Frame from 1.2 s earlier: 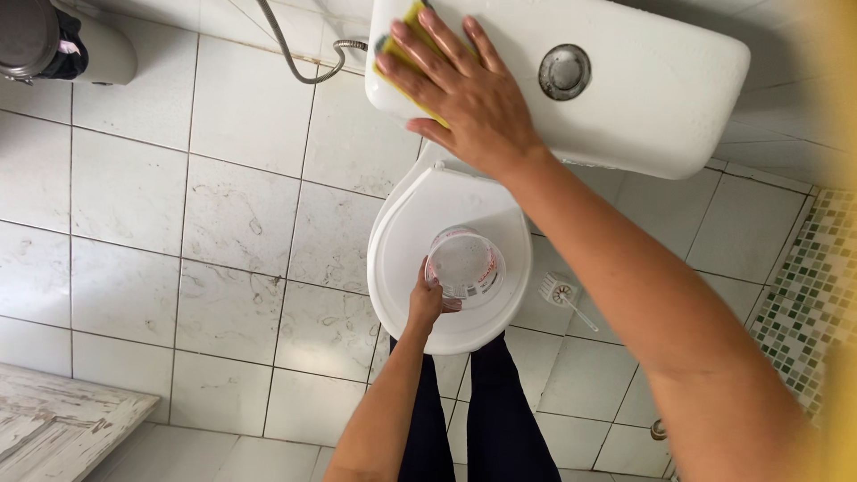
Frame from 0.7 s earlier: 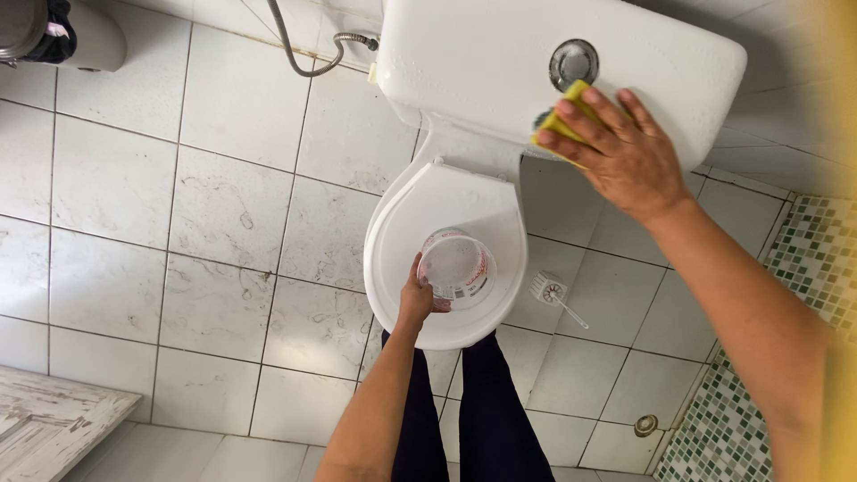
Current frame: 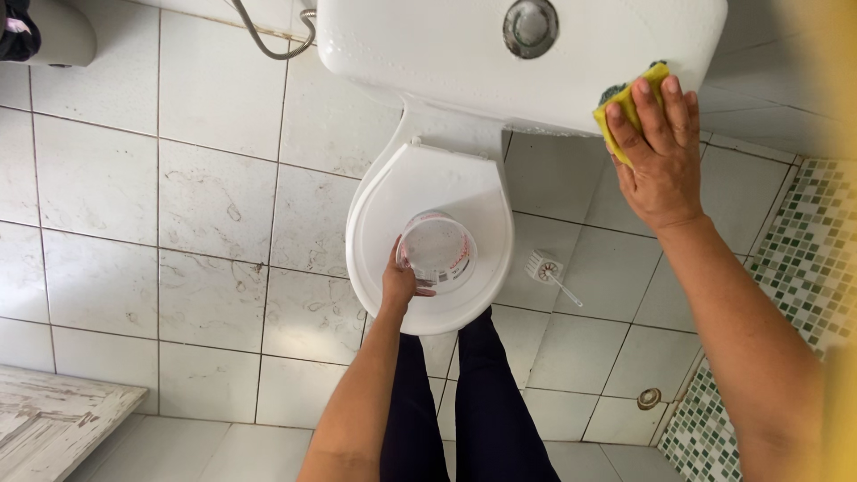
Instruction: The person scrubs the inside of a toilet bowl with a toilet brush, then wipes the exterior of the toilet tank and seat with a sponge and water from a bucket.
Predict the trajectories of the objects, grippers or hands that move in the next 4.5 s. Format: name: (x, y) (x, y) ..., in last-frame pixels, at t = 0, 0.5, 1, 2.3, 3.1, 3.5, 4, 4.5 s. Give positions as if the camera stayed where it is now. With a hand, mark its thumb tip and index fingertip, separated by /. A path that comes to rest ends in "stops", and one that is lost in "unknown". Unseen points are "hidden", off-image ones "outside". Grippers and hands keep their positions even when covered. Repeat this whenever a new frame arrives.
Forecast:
yellow and green sponge: (633, 110) (488, 249) (449, 321) (468, 374) (475, 293) (441, 246) (456, 274) (421, 280)
clear plastic tub with red label: (437, 252) (444, 259) (462, 335) (438, 376) (360, 397) (332, 415) (322, 415) (329, 399)
left hand: (408, 272)/(399, 236) (414, 277)/(410, 242) (429, 355)/(425, 306) (418, 406)/(399, 356) (342, 437)/(321, 386) (313, 453)/(300, 417) (302, 453)/(293, 417) (307, 435)/(293, 397)
right hand: (610, 143)/(605, 108) (497, 258)/(495, 240) (447, 332)/(458, 308) (480, 374)/(450, 369) (468, 300)/(465, 259) (444, 260)/(434, 236) (447, 292)/(437, 261) (412, 303)/(410, 274)

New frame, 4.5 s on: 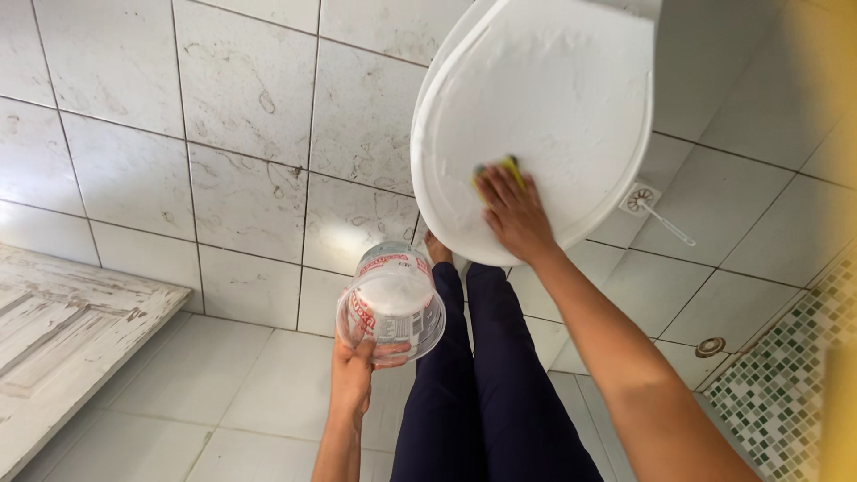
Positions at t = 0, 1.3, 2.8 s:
yellow and green sponge: (499, 179) (595, 172) (559, 28)
clear plastic tub with red label: (392, 304) (415, 303) (405, 303)
left hand: (371, 339)/(351, 298) (393, 337)/(365, 292) (382, 342)/(352, 292)
right hand: (486, 206)/(486, 170) (554, 194)/(576, 150) (500, 79)/(532, 23)

